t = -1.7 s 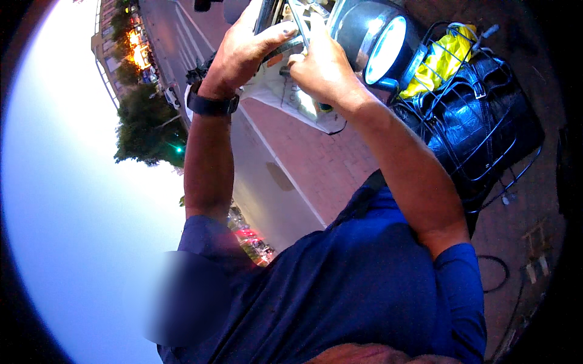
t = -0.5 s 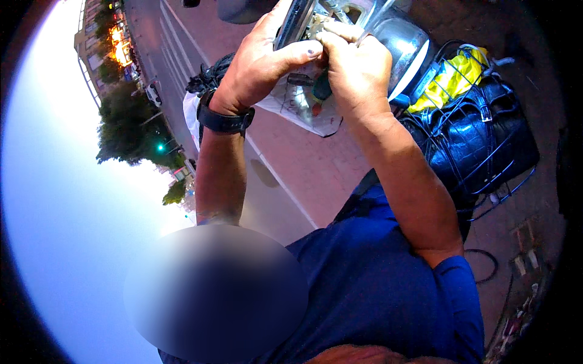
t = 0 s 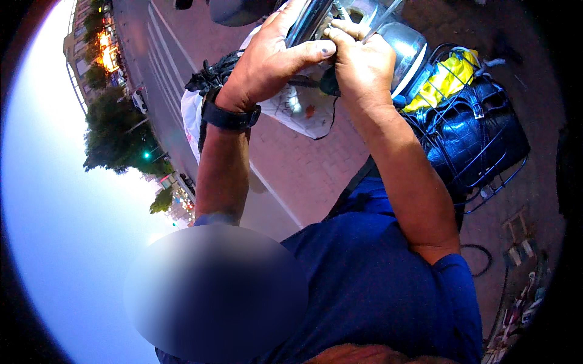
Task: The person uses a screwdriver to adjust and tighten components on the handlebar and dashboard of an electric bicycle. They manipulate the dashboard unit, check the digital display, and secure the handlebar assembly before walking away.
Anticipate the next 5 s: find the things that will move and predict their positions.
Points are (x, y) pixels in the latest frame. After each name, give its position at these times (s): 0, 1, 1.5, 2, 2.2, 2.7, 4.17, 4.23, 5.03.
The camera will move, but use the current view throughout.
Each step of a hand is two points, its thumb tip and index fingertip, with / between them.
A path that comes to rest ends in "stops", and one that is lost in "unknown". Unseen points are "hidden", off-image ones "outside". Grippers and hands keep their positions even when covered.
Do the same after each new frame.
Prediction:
green and yellow screwdriver: (364, 41) (367, 34) (383, 37) (386, 43) (384, 42) (383, 45) (386, 68) (384, 71) (393, 76)
black dashboard display unit: (310, 18) (303, 17) (314, 31) (320, 40) (316, 44) (319, 50) (321, 74) (322, 72) (324, 78)
left hand: (344, 41)/outside (322, 37)/(334, 8) (337, 46)/(343, 25) (348, 73)/(329, 22) (343, 72)/(326, 21) (336, 90)/(317, 31) (349, 114)/(317, 51) (351, 117)/(320, 52) (354, 130)/(323, 57)
right hand: (330, 29)/(328, 21) (340, 24)/(335, 21) (350, 32)/(345, 31) (354, 40)/(353, 40) (351, 40)/(353, 39) (349, 43)/(350, 42) (353, 66)/(351, 59) (355, 68)/(353, 61) (358, 73)/(354, 54)

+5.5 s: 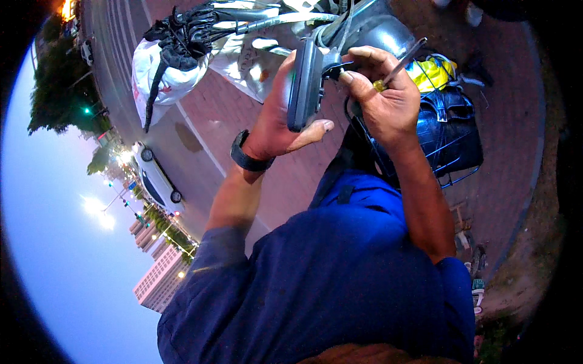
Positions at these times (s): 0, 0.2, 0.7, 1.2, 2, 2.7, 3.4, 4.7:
green and yellow screwdriver: (379, 86) (380, 91) (406, 96) (465, 131) (396, 150) stops
black dashboard display unit: (305, 85) (303, 95) (301, 75) (301, 81) (308, 81) (307, 79) (312, 78) (322, 79)
left hand: (327, 127)/(308, 53) (328, 129)/(316, 61) (337, 122)/(330, 79) (333, 112)/(332, 75) (341, 117)/(334, 80) (341, 119)/(339, 78) (346, 119)/(341, 75) (352, 127)/(313, 59)
right hand: (346, 76)/(351, 52) (346, 80)/(354, 58) (369, 82)/(380, 64) (440, 158)/(441, 120) (395, 174)/(396, 151) (394, 169)/(393, 145) (398, 166)/(390, 142) (395, 170)/(402, 133)

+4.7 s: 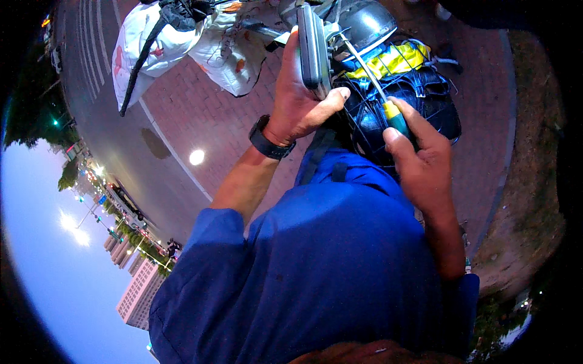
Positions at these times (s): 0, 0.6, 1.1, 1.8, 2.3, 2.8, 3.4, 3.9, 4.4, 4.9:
green and yellow screwdriver: (390, 108) (379, 119) (372, 117) (375, 117) (370, 119) (367, 118) (367, 117) (383, 108) (383, 98) (387, 93)
black dashboard display unit: (312, 53) (313, 83) (310, 82) (310, 77) (307, 81) (307, 83) (303, 84) (303, 70) (309, 51) (316, 44)
left hand: (342, 98)/(304, 35) (342, 112)/(310, 54) (339, 107)/(309, 48) (332, 106)/(305, 47) (331, 108)/(303, 50) (329, 108)/(301, 50) (323, 108)/(299, 50) (334, 104)/(298, 45) (340, 89)/(298, 23) (340, 84)/(302, 18)
right hand: (391, 131)/(393, 97) (377, 140)/(383, 107) (375, 135)/(367, 110) (376, 136)/(375, 126) (376, 136)/(364, 123) (380, 128)/(368, 132) (387, 129)/(369, 123) (408, 143)/(410, 125) (413, 132)/(407, 113) (402, 128)/(410, 115)

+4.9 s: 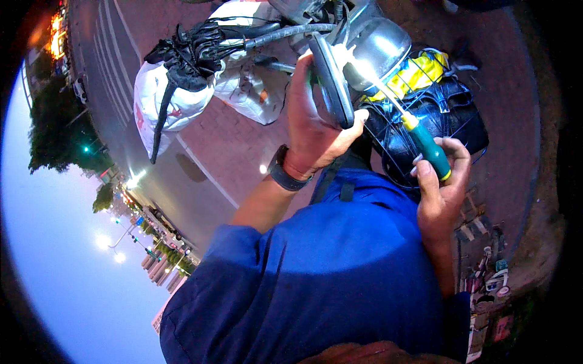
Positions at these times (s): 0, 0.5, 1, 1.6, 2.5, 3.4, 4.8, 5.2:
green and yellow screwdriver: (409, 121) (410, 107) (411, 93) (427, 125) (437, 145) (435, 142) (427, 121) (429, 121)
black dashboard display unit: (331, 80) (330, 64) (348, 38) (365, 44) (363, 29) (367, 21) (364, 18) (363, 16)
left hand: (361, 118)/(312, 55) (366, 103)/(308, 38) (363, 84)/(314, 8) (347, 84)/(327, 4) (347, 54)/(340, 16) (346, 52)/(343, 21) (345, 49)/(342, 21) (344, 47)/(341, 22)
right hand: (426, 158)/(434, 140) (428, 147)/(443, 126) (434, 136)/(443, 115) (443, 128)/(430, 117) (451, 128)/(431, 119) (457, 133)/(424, 130) (431, 124)/(426, 118) (426, 133)/(435, 116)

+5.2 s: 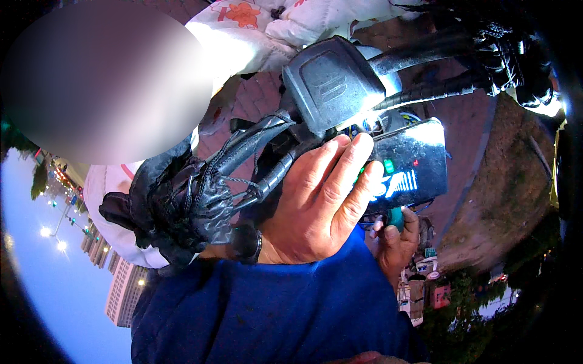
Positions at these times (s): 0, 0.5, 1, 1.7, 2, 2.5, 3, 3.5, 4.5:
green and yellow screwdriver: (394, 214) (384, 202) (384, 199) (392, 210) (395, 209) (392, 212) (399, 216) (380, 181) (396, 193)
black dashboard display unit: (397, 167) (394, 160) (390, 157) (391, 163) (390, 162) (390, 163) (394, 160) (389, 155) (348, 147)
left hand: (361, 192)/(372, 162) (350, 196)/(370, 158) (349, 193)/(367, 159) (353, 199)/(368, 171) (355, 195)/(372, 169) (356, 195)/(371, 171) (358, 198)/(371, 170) (339, 206)/(369, 138) (330, 205)/(345, 112)
right hand: (389, 228)/(400, 207) (380, 219)/(389, 198) (379, 216)/(389, 195) (387, 222)/(398, 200) (389, 220)/(400, 200) (385, 224)/(400, 203) (392, 226)/(405, 209) (380, 217)/(395, 197) (391, 215)/(404, 197)

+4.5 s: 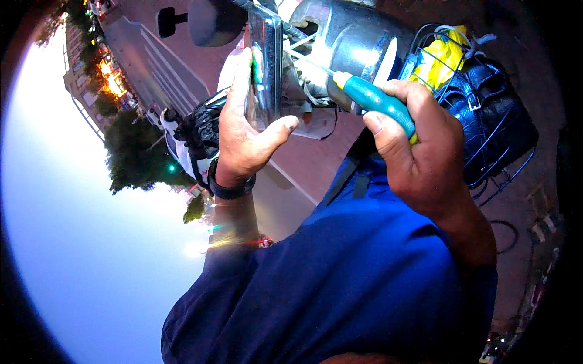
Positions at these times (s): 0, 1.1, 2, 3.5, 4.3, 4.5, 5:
green and yellow screwdriver: (343, 80) (341, 73) (348, 71) (453, 140) hidden hidden hidden
black dashboard display unit: (266, 67) (265, 66) (264, 67) (313, 68) (348, 73) (353, 73) (343, 69)
left hand: (293, 121)/(255, 51) (294, 121)/(251, 51) (295, 117)/(248, 48) (294, 101)/(322, 87) (323, 124)/(346, 104) (326, 124)/(350, 102) (319, 119)/(345, 95)
right hand: (376, 118)/(383, 88) (386, 111)/(391, 76) (386, 101)/(398, 84) (439, 141)/(460, 114) (453, 154)/(466, 126) (442, 152)/(454, 122) (462, 169)/(477, 125)

